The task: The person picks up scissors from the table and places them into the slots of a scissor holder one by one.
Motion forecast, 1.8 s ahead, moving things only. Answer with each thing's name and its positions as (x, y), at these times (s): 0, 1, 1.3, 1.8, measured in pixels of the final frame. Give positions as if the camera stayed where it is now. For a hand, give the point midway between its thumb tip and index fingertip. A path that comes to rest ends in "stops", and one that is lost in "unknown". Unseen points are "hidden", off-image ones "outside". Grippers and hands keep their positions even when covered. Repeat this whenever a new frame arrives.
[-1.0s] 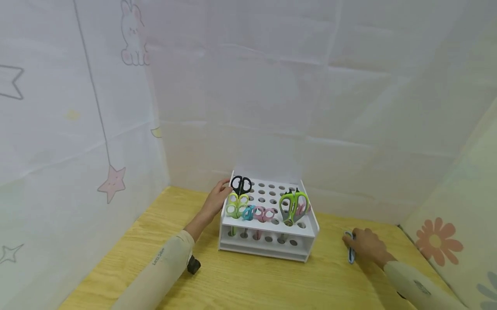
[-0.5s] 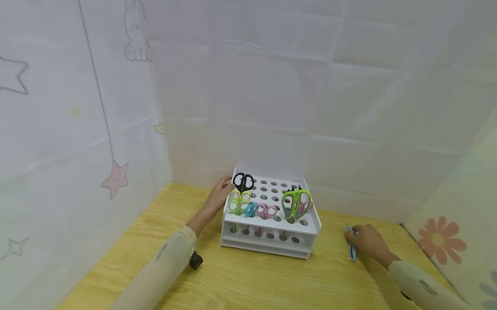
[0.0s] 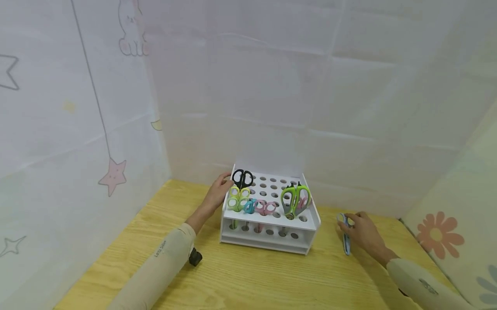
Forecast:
light blue scissors: (345, 232) (339, 198) (337, 182) (319, 174)
right hand: (348, 222) (348, 190) (349, 176) (332, 168)

